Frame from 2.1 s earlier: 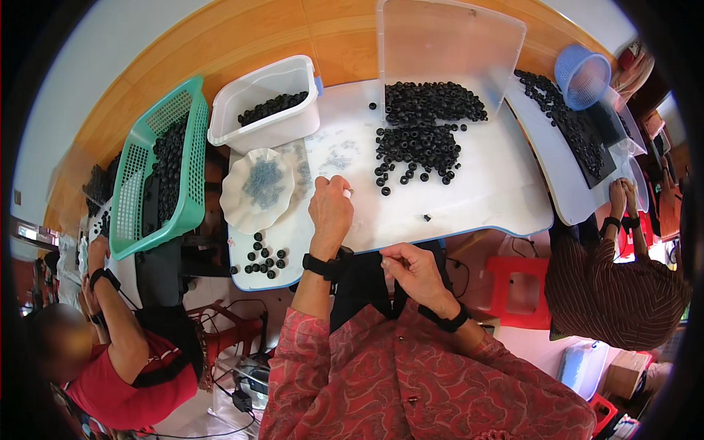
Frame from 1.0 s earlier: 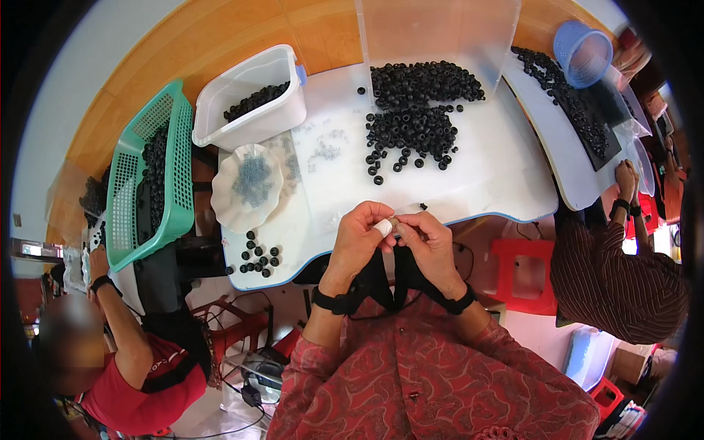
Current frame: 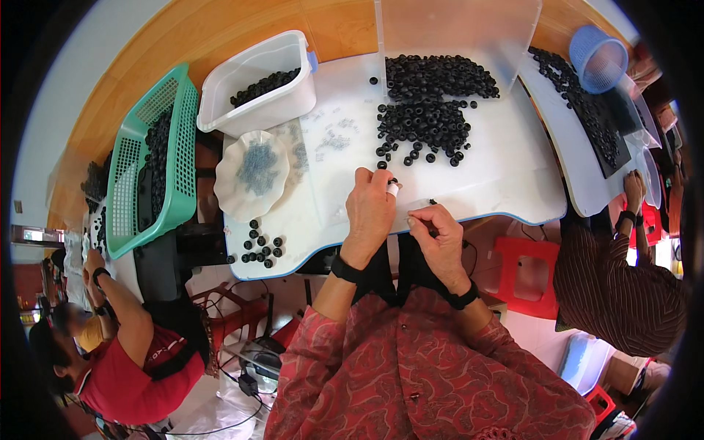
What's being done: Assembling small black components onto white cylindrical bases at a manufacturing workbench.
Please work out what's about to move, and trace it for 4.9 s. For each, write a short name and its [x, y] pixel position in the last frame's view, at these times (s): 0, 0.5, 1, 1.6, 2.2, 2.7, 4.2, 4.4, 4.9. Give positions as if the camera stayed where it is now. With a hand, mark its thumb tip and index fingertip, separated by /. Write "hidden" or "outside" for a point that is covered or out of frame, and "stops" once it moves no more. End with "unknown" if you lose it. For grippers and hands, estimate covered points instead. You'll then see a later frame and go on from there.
round black plastic cap: [394, 181] [391, 196] [386, 217] [396, 225] [393, 229] [394, 239] [370, 226] stops
left hand: [392, 188]/[389, 180] [384, 204]/[391, 183] [384, 222]/[389, 204] [387, 228]/[394, 216] [387, 232]/[392, 219] [387, 241]/[394, 231] [364, 231]/[372, 216] stops
right hand: [414, 221]/[415, 216] [415, 222]/[415, 217] [417, 223]/[417, 215] [412, 228]/[411, 220] [405, 233]/[404, 226] [401, 244]/[403, 236] [407, 185]/[391, 167] [406, 180]/[387, 156] [401, 173]/[397, 165]

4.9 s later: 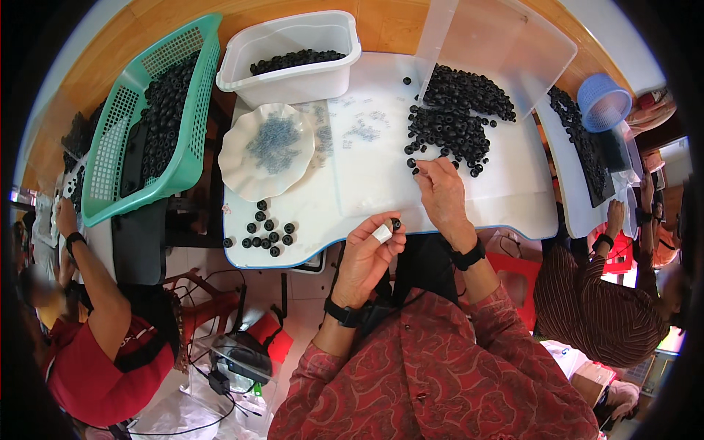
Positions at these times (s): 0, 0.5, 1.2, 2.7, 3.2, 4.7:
small black plastic pin: [416, 170] [416, 177] [412, 220] [410, 228] [410, 230] [413, 233]
right hand: [422, 175]/[420, 166] [418, 182]/[425, 178] [418, 223]/[415, 211] [415, 233]/[415, 225] [416, 234]/[416, 226] [417, 238]/[418, 231]

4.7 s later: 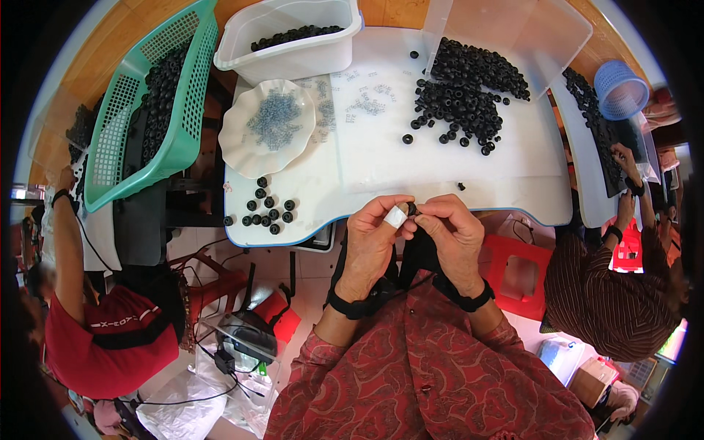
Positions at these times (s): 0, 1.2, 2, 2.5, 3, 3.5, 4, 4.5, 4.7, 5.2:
round black plastic cap: [410, 208] [414, 211] [413, 213] [411, 217] [410, 220] [403, 218] [408, 231] stops
left hand: [402, 209]/[409, 198] [406, 216]/[409, 199] [406, 218]/[413, 202] [402, 217]/[409, 204] [399, 221]/[406, 210] [395, 219]/[398, 208] [397, 227]/[404, 218] [397, 235]/[403, 225] [397, 233]/[403, 224] [396, 228]/[389, 205]
right hand: [422, 217]/[423, 210] [426, 219]/[428, 207] [425, 221]/[427, 212] [422, 224]/[426, 216] [418, 227]/[423, 219] [413, 228]/[415, 217] [414, 236]/[417, 226] [413, 241]/[411, 225] [411, 242]/[408, 222] [407, 239]/[401, 222]

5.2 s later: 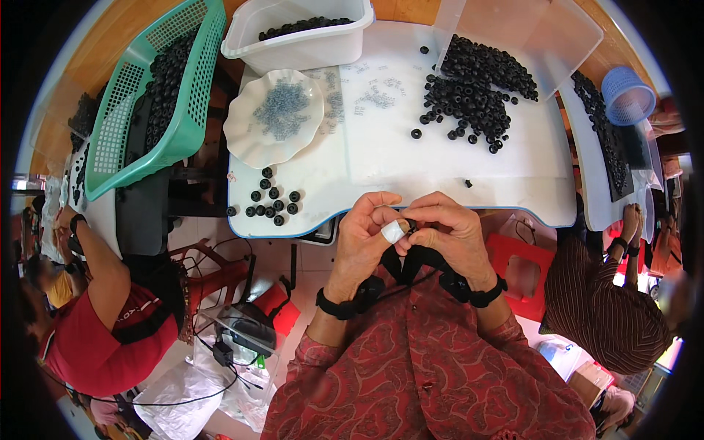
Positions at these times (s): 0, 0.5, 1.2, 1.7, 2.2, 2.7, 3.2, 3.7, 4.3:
round black plastic cap: [410, 225] [413, 220] [419, 223] [418, 224] [417, 218] [419, 226] [423, 216] [418, 224] [413, 216]
left hand: [403, 223]/[397, 199] [405, 219]/[404, 202] [425, 246]/[419, 202] [413, 231]/[414, 199] [415, 230]/[411, 192] [424, 245]/[420, 203] [423, 239]/[413, 192] [410, 233]/[426, 207] [407, 222]/[420, 207]
right hand: [414, 234]/[409, 216] [413, 232]/[411, 212] [419, 233]/[421, 215] [415, 238]/[417, 211] [418, 229]/[416, 206] [422, 231]/[419, 213] [423, 228]/[424, 194] [424, 232]/[425, 218] [434, 217]/[420, 217]

